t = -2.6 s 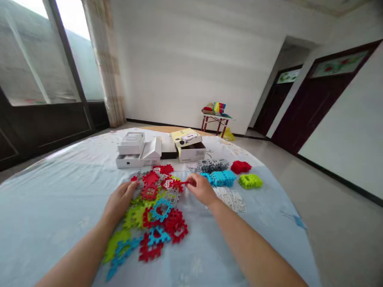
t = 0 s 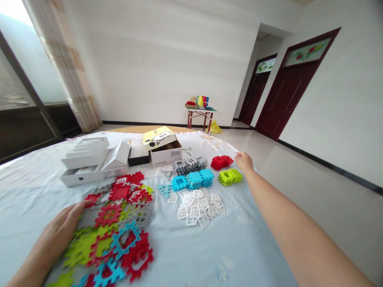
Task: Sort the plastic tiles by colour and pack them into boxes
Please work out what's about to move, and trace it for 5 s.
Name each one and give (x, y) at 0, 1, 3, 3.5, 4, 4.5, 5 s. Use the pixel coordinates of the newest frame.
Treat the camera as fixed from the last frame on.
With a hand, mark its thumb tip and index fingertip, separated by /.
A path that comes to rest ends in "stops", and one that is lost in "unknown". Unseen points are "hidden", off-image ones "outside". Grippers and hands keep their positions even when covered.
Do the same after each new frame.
red plastic tile: (138, 196) (144, 195) (226, 159) (226, 159) hidden hidden hidden
right hand: (236, 158)/(236, 154) (148, 194)/(147, 193) (230, 160)/(233, 154) (231, 159)/(232, 156) (230, 157)/(229, 152) (152, 194)/(145, 189) (124, 198)/(122, 194)

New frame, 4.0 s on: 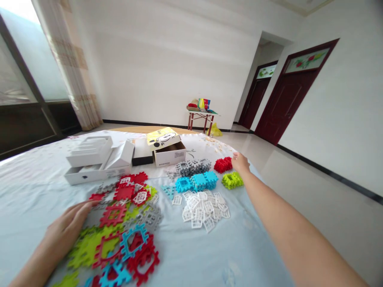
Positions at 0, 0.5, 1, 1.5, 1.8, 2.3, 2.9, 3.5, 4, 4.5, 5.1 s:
solid red square tile: (124, 193) (124, 193) (126, 192) (145, 203) (143, 204) (146, 200) (206, 159) (223, 162) hidden hidden hidden
right hand: (234, 160)/(233, 155) (158, 194)/(151, 189) (130, 198)/(128, 194) (151, 197)/(151, 190) (139, 214)/(148, 197) (144, 213)/(150, 202) (211, 164)/(210, 158) (229, 161)/(226, 159) (218, 163)/(214, 159) (151, 203)/(146, 199) (159, 194)/(156, 194)

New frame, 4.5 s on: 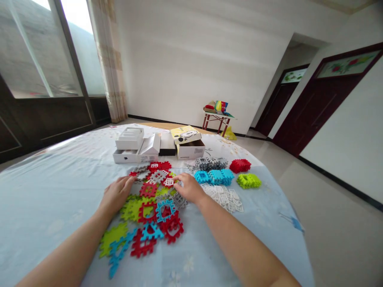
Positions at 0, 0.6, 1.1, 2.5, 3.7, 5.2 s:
grey lattice tile: (180, 200) (180, 200) (180, 200) (178, 194) (205, 164) hidden
right hand: (176, 185)/(171, 181) (184, 178)/(181, 178) (211, 185)/(207, 182) (186, 195)/(182, 194) (204, 169)/(204, 161) (177, 200)/(174, 187)

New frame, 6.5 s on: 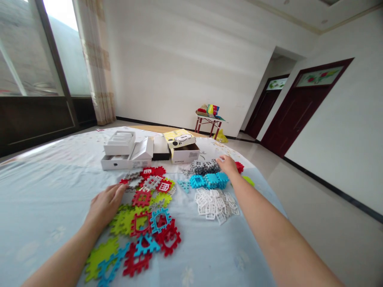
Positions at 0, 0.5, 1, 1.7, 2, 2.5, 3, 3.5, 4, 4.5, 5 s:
blue square frame tile: (160, 220) (160, 220) (160, 220) (160, 220) (160, 220) (161, 219) (159, 225) (160, 226) (173, 218) (174, 217) (189, 191)
right hand: (217, 160)/(219, 158) (213, 169)/(210, 165) (218, 166)/(213, 162) (207, 198)/(199, 191) (206, 199)/(198, 192) (177, 229)/(163, 223) (165, 238)/(158, 234) (164, 247)/(156, 232) (180, 208)/(176, 199) (174, 229)/(174, 210) (184, 202)/(190, 187)

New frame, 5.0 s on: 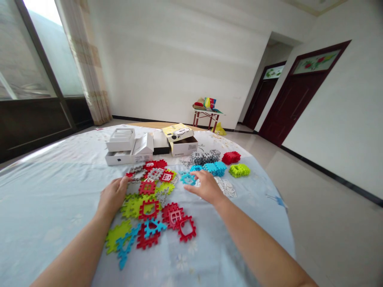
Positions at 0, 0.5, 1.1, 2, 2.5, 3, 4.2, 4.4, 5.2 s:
blue square frame tile: (189, 179) (198, 169) stops
red square frame tile: (186, 228) (186, 228) (186, 228) (182, 201) (182, 198) (181, 201) (234, 153) (230, 154) hidden
right hand: (185, 188)/(190, 176) (195, 169)/(201, 162) (196, 176)/(196, 169) (187, 199)/(189, 197) (187, 204)/(187, 195) (186, 213)/(181, 198) (237, 150)/(240, 149) (235, 148)/(235, 146) (181, 219)/(175, 211)

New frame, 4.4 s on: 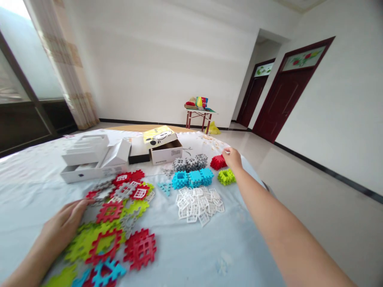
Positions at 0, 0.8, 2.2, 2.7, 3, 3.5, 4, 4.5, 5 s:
red window tile: (142, 250) (146, 242) (223, 161) (239, 161) (235, 168) stops
red tile with white window: (140, 192) (140, 192) (140, 192) (140, 192) (140, 192) (140, 192) (141, 194) (144, 202) (153, 204)
right hand: (224, 152)/(224, 150) (147, 259)/(142, 246) (220, 166)/(223, 157) (237, 165)/(241, 163) (239, 163)/(241, 160) (187, 176)/(186, 172) (146, 202)/(142, 192) (147, 201)/(144, 199) (149, 216)/(152, 197)

